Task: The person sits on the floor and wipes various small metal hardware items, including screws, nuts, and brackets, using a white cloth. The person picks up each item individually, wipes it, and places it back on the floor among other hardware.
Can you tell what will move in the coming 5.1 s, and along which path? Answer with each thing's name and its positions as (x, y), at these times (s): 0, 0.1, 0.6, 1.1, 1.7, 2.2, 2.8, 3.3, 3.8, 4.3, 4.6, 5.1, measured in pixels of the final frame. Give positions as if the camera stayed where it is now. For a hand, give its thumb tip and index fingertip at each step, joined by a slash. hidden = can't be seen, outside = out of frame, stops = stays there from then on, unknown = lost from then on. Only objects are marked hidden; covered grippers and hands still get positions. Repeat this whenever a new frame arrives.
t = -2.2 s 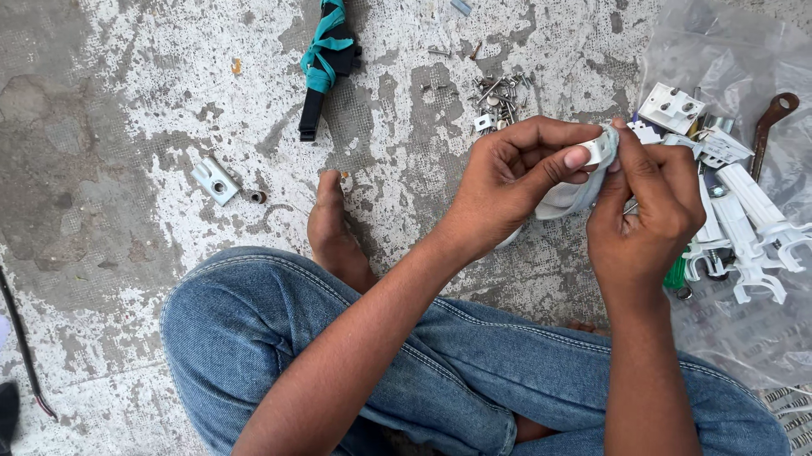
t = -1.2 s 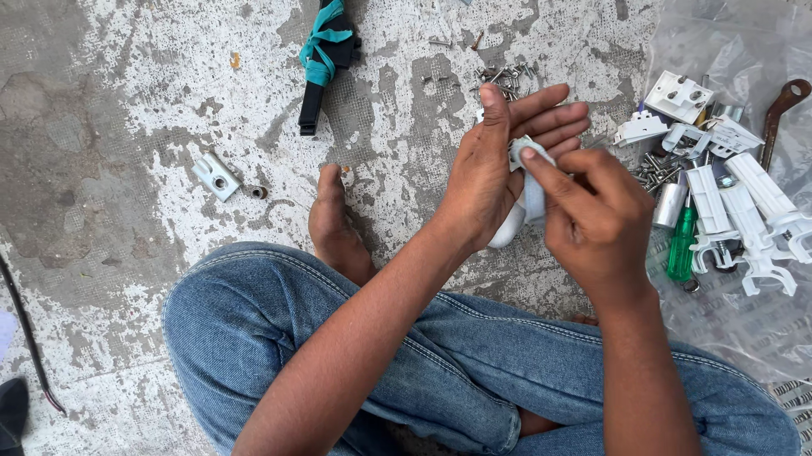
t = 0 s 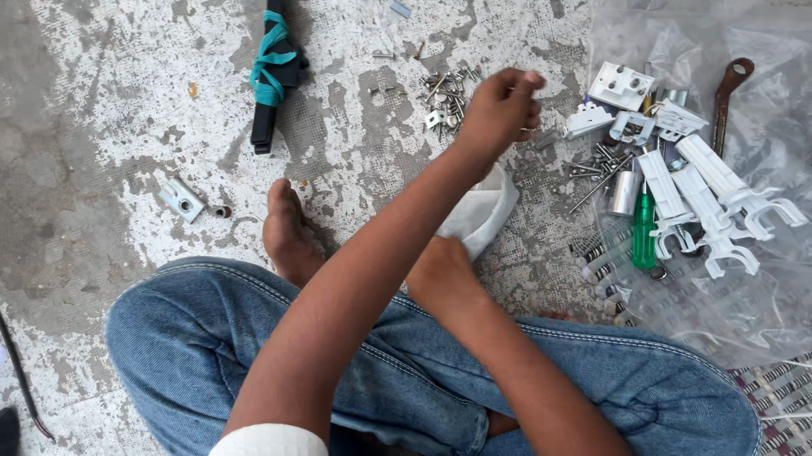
white cloth: (482, 213) (483, 218) (462, 205) (459, 209) (482, 197) (476, 197) (453, 201) (458, 201) (452, 203) (466, 206) (468, 199) (459, 202)
small white slotted bracket: (434, 119) (434, 119) (434, 119) (434, 119) (431, 138) hidden hidden hidden hidden (486, 133) (486, 132) (474, 126)
left hand: (532, 79)/(540, 89) (580, 100)/(587, 99) (490, 83)/(512, 76) (422, 133)/(445, 95) (439, 138)/(440, 119) (437, 121)/(429, 115) (446, 148)/(447, 143) (464, 145)/(465, 137) (455, 143)/(463, 105) (487, 154)/(488, 114) (490, 156)/(481, 118) (474, 137)/(478, 96)
right hand: (402, 259)/(405, 252) (388, 257)/(400, 230) (395, 258)/(396, 256) (405, 269)/(400, 263) (412, 233)/(419, 231) (412, 228)/(411, 222) (469, 157)/(459, 130) (489, 160)/(479, 124) (477, 155)/(464, 129) (506, 135)/(499, 112) (505, 138)/(497, 112) (490, 148)/(482, 123)

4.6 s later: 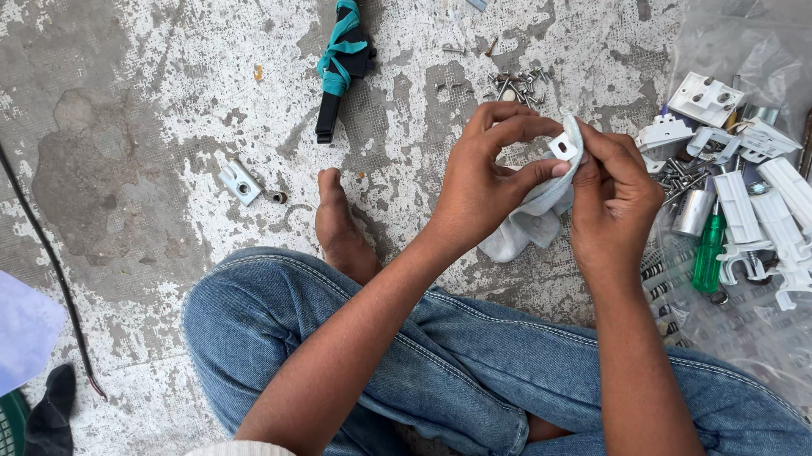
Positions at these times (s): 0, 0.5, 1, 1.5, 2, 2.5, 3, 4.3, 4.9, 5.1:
white cloth: (530, 213) (523, 216) (519, 213) (516, 211) (519, 211) (518, 212) (526, 203) (527, 184) (504, 213) (506, 206)
small white slotted bracket: (563, 147) (551, 140) (538, 132) (521, 126) (529, 127) (537, 129) (545, 130) hidden (675, 191) (675, 191)
left hand: (562, 170)/(555, 130) (549, 151)/(558, 107) (542, 151)/(549, 104) (537, 135)/(527, 100) (535, 128)/(547, 131) (541, 139)/(545, 110) (533, 136)/(545, 108) (670, 189)/(691, 183) (472, 144)/(482, 115) (470, 141)/(489, 118)
right hand: (579, 153)/(574, 125) (563, 162)/(559, 137) (558, 167)/(549, 129) (564, 163)/(561, 130) (567, 166)/(559, 126) (560, 169)/(555, 128) (585, 168)/(564, 134) (474, 218)/(482, 181) (462, 232)/(449, 220) (460, 230)/(450, 217)

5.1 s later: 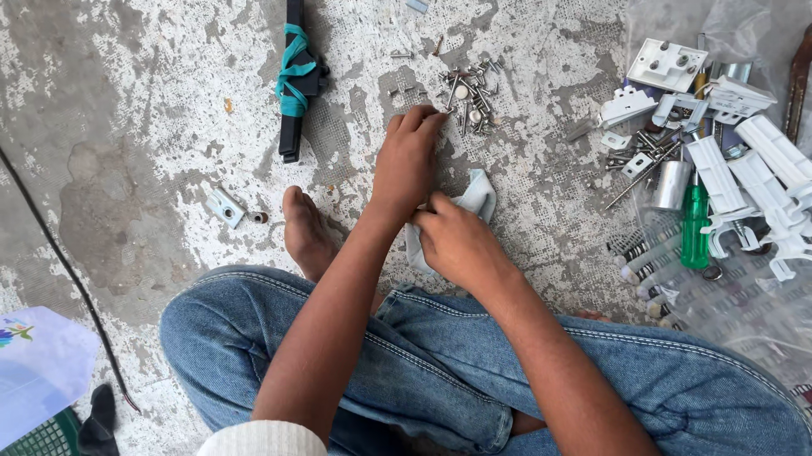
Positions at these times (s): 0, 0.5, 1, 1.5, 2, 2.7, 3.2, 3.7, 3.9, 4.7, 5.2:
white cloth: (467, 203) (453, 224) (456, 228) (452, 229) (483, 202) (478, 201) (467, 211) (468, 212) (468, 215) (471, 206) (466, 214)
small metal screw: (451, 131) (455, 138) (480, 137) (509, 135) (506, 119) (512, 121) (497, 125) (483, 129) (477, 131) hidden hidden
left hand: (426, 142)/(441, 117) (451, 146)/(451, 132) (479, 148)/(474, 138) (490, 133)/(482, 137) (493, 126)/(487, 108) (499, 133)/(495, 118) (501, 135)/(499, 123) (504, 140)/(516, 120) (511, 148)/(515, 115) (508, 134)/(517, 126) (510, 138)/(517, 125)
right hand: (422, 231)/(413, 220) (497, 160)/(503, 129) (492, 165)/(484, 150) (486, 168)/(495, 151) (543, 128)/(547, 105) (536, 136)/(535, 116) (505, 152)/(519, 129) (525, 135)/(520, 155) (528, 135)/(514, 161) (537, 122)/(551, 103) (520, 143)/(519, 118)

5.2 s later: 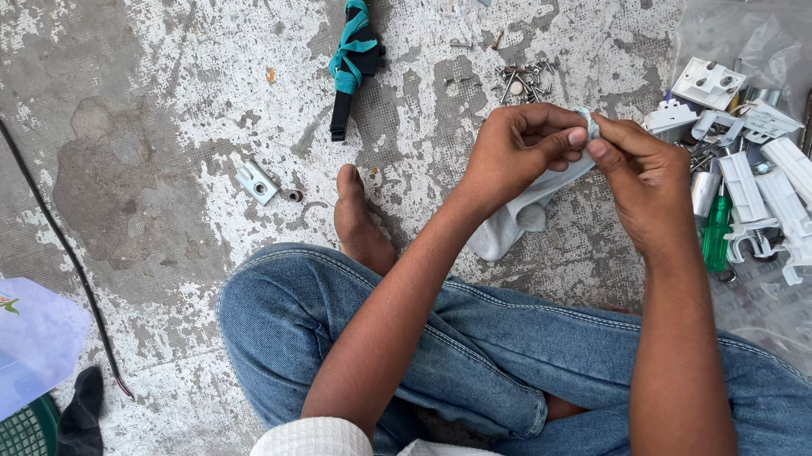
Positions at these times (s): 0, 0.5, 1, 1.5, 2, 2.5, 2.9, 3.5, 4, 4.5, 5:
white cloth: (527, 206) (529, 202) (500, 201) (480, 218) (491, 213) (488, 209) (487, 227) stops
small metal screw: hidden hidden (498, 44) (713, 163) (688, 162) hidden hidden hidden hidden hidden hidden
bunch of metal screws: (524, 82) (524, 82) (524, 82) (524, 82) (524, 82) (524, 82) (524, 82) (524, 82) (524, 82) (524, 114) (523, 110)
small blue-grey metal strip: (483, 0) (483, 0) (483, 0) (483, 0) (483, 0) (483, 0) (483, 0) (483, 0) outside hidden hidden
left hand: (579, 137)/(583, 126) (589, 135)/(584, 130) (522, 71)/(517, 72) (698, 177)/(709, 158) (683, 160)/(705, 146) (677, 151)/(703, 137) (506, 93)/(523, 71) (458, 80)/(461, 50) (536, 86)/(515, 4) (546, 139)/(559, 83) (538, 103)/(545, 95)
right hand: (594, 142)/(590, 119) (598, 141)/(605, 120) (547, 156)/(549, 140) (491, 187)/(493, 177) (499, 181)/(498, 169) (496, 181)/(495, 170) (489, 191)/(489, 178) (485, 194)/(484, 183) stops

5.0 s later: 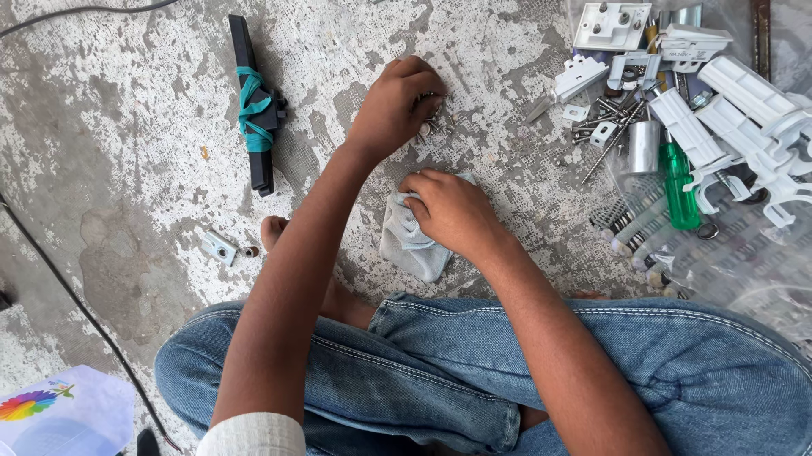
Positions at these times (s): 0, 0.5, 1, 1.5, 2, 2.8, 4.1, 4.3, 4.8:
white cloth: (412, 238) (411, 240) (412, 240) (413, 240) (412, 239) (411, 234) (395, 244) (399, 243) (411, 225)
long metal screw: hidden hidden (375, 77) (385, 98) (399, 93) (402, 187) (399, 168) (401, 160) (393, 176)
left hand: (439, 99)/(442, 89) (391, 91)/(405, 83) (386, 83)/(395, 73) (390, 103)/(386, 87) (391, 103)/(392, 91) (380, 199)/(378, 183) (387, 176)/(391, 165) (386, 172)/(390, 159) (383, 186)/(383, 174)
right hand: (407, 203)/(405, 193) (406, 204)/(403, 194) (406, 204)/(404, 194) (406, 204)/(404, 193) (405, 205)/(403, 195) (425, 188)/(407, 165) (399, 205)/(383, 171) (388, 205)/(394, 150) (426, 161)/(421, 125)

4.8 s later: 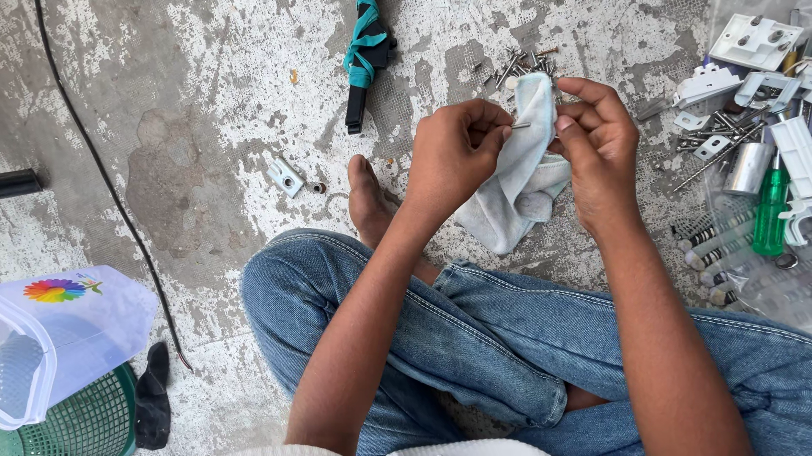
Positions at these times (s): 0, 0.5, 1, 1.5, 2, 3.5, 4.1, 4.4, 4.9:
white cloth: (514, 181) (506, 197) (512, 189) (515, 183) (515, 188) (483, 171) (499, 183) (493, 172) (530, 181)
long metal screw: (519, 125) (519, 124) (519, 123) hidden hidden (623, 165) hidden hidden hidden
left hand: (505, 133)/(507, 121) (520, 138)/(518, 128) (508, 106)/(503, 108) (525, 118)/(514, 137) (525, 132)/(522, 136) (613, 166)/(615, 150) (720, 134)/(736, 125) (745, 110)/(754, 81) (494, 73)/(495, 37)
right hand: (554, 118)/(560, 79) (522, 151)/(518, 129) (536, 134)/(538, 132) (526, 148)/(528, 121) (547, 133)/(543, 123) (500, 176)/(499, 153) (493, 184)/(490, 163) (485, 188)/(495, 168) (472, 223)/(471, 207)

